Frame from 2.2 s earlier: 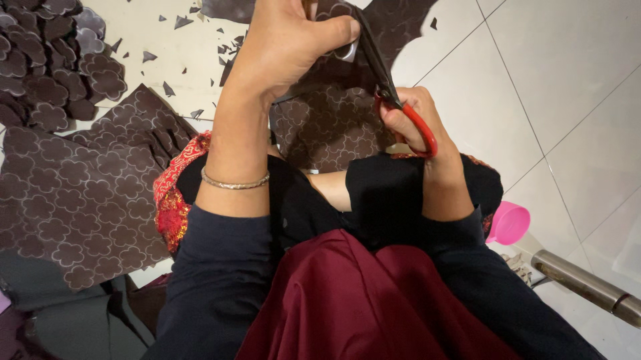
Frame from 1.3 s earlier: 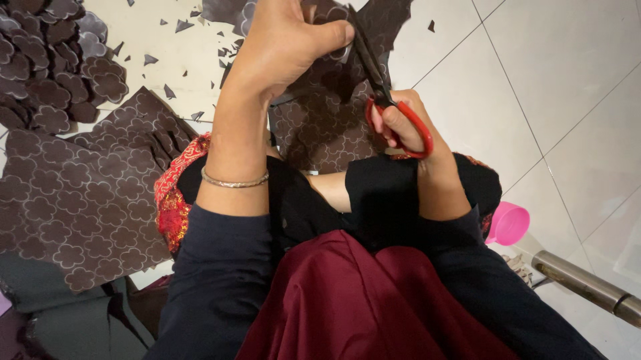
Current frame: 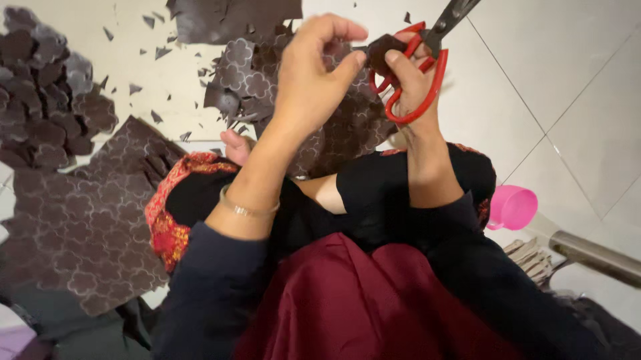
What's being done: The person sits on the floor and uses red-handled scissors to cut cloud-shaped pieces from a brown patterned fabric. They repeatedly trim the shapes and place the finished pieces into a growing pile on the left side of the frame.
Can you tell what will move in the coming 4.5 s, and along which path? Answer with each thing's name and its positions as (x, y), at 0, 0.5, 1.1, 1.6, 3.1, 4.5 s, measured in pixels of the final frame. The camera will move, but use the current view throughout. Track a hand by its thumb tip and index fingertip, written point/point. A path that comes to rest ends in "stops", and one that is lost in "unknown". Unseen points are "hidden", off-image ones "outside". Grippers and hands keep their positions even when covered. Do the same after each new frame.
red-handled scissors: (429, 44) (418, 62) (397, 63) (405, 56) (356, 86) (362, 88)
small brown cloud-shaped fabric piece: (383, 53) (384, 52) (366, 69) (344, 59) (324, 39) (329, 40)
left hand: (379, 48)/(378, 20) (354, 354)/(389, 342) (385, 142)/(382, 105) (337, 66)/(335, 59) (331, 33)/(331, 35) (339, 35)/(338, 44)
right hand: (390, 56)/(391, 44) (385, 63)/(393, 41) (371, 80)/(370, 57) (366, 78)/(368, 57) (361, 104)/(334, 93) (382, 104)/(335, 83)

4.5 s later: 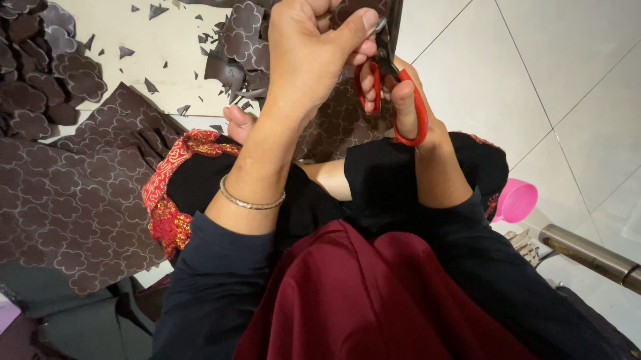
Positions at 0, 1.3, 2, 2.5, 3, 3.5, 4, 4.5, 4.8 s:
red-handled scissors: (389, 72) (387, 62) (380, 66) (378, 67) (378, 70) (388, 71) (398, 53) (441, 35) (447, 34)
small brown cloud-shaped fabric piece: (359, 14) (349, 6) hidden hidden hidden outside outside (388, 31) (386, 39)
left hand: (371, 10)/(367, 19) (360, 1)/(360, 6) outside outside outside outside outside (379, 48)/(379, 23) (378, 48)/(382, 32)
right hand: (413, 93)/(355, 64) (402, 80)/(371, 88) (357, 89)/(370, 78) (357, 91)/(376, 85) (355, 96)/(388, 87) (373, 99)/(374, 85) (378, 78)/(379, 70) (410, 44)/(405, 52) (417, 44)/(407, 46)

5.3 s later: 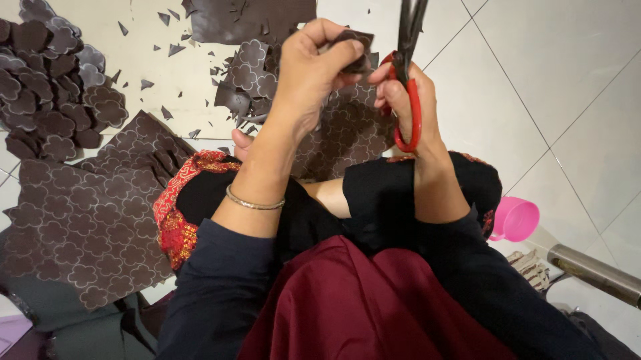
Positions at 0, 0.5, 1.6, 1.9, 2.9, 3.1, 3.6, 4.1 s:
red-handled scissors: (403, 70) (378, 86) (385, 87) (387, 90) (399, 69) (373, 92) (340, 90) (349, 83)
small brown cloud-shaped fabric piece: (353, 50) (348, 41) (354, 41) (353, 43) (322, 11) (299, 1) outside outside
left hand: (359, 43)/(356, 42) (359, 43)/(355, 37) (364, 45)/(361, 37) (362, 50)/(358, 38) outside/(320, 1) outside outside outside
right hand: (385, 83)/(375, 80) (379, 107)/(356, 77) (396, 109)/(363, 94) (397, 108)/(377, 112) (379, 74)/(374, 76) (353, 94)/(374, 101) (332, 106)/(362, 103) (338, 94)/(363, 94)

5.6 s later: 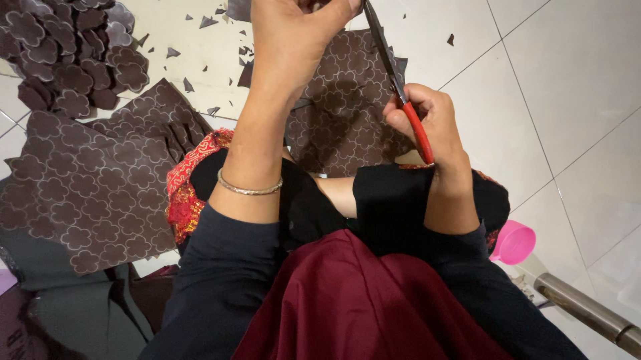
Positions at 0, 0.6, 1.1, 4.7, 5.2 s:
red-handled scissors: (402, 96) (405, 97) (410, 97) (413, 103) (414, 105)
left hand: outside/(338, 9) outside/(352, 3) outside/(340, 2) unknown
right hand: (384, 115)/(390, 113) (386, 122)/(407, 120) (397, 121)/(402, 116) (411, 135)/(401, 123) (417, 134)/(409, 131)

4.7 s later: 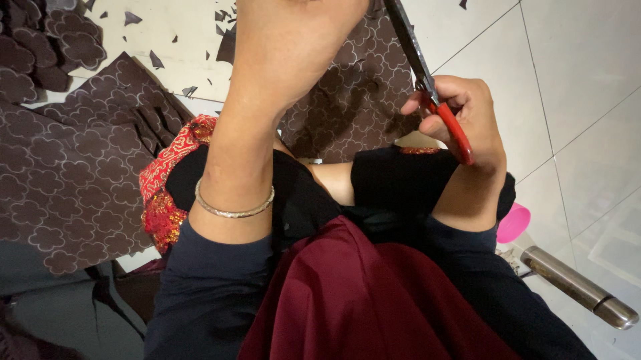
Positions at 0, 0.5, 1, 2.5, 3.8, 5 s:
red-handled scissors: (428, 90) (429, 94) (453, 76) (535, 46) (352, 89) (352, 96)
small brown cloud-shaped fabric piece: hidden hidden hidden (403, 29) outside hidden
right hand: (425, 131)/(410, 111) (433, 132)/(419, 121) (445, 118)/(427, 104) (472, 50)/(481, 46) (356, 101)/(371, 91) (350, 108)/(368, 95)

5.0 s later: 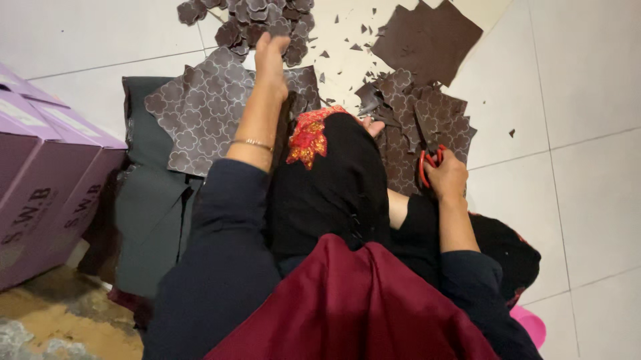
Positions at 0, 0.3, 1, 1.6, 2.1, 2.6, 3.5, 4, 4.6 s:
red-handled scissors: (426, 150) (461, 148) (443, 157) (464, 148) (499, 133) (462, 133) (466, 126) (469, 114) (491, 115)
brown patterned fabric strip: (403, 96) (403, 96) (414, 105) (446, 119) (457, 60) (449, 60) (450, 46) (456, 62) (489, 78)
left hand: (291, 28)/(267, 20) (346, 50)/(338, 17) (412, 105)/(398, 71) (446, 98)/(445, 90) (455, 62)/(464, 51) (460, 31)/(469, 41) (482, 48)/(469, 27) (490, 61)/(468, 35) (488, 82)/(494, 40)
right hand: (421, 157)/(437, 154) (437, 153)/(460, 156) (436, 158)/(452, 160) (453, 147)/(464, 156) (494, 132)/(475, 135) (448, 138)/(443, 131) (449, 128)/(446, 122) (467, 115)/(453, 106) (491, 117)/(471, 108)

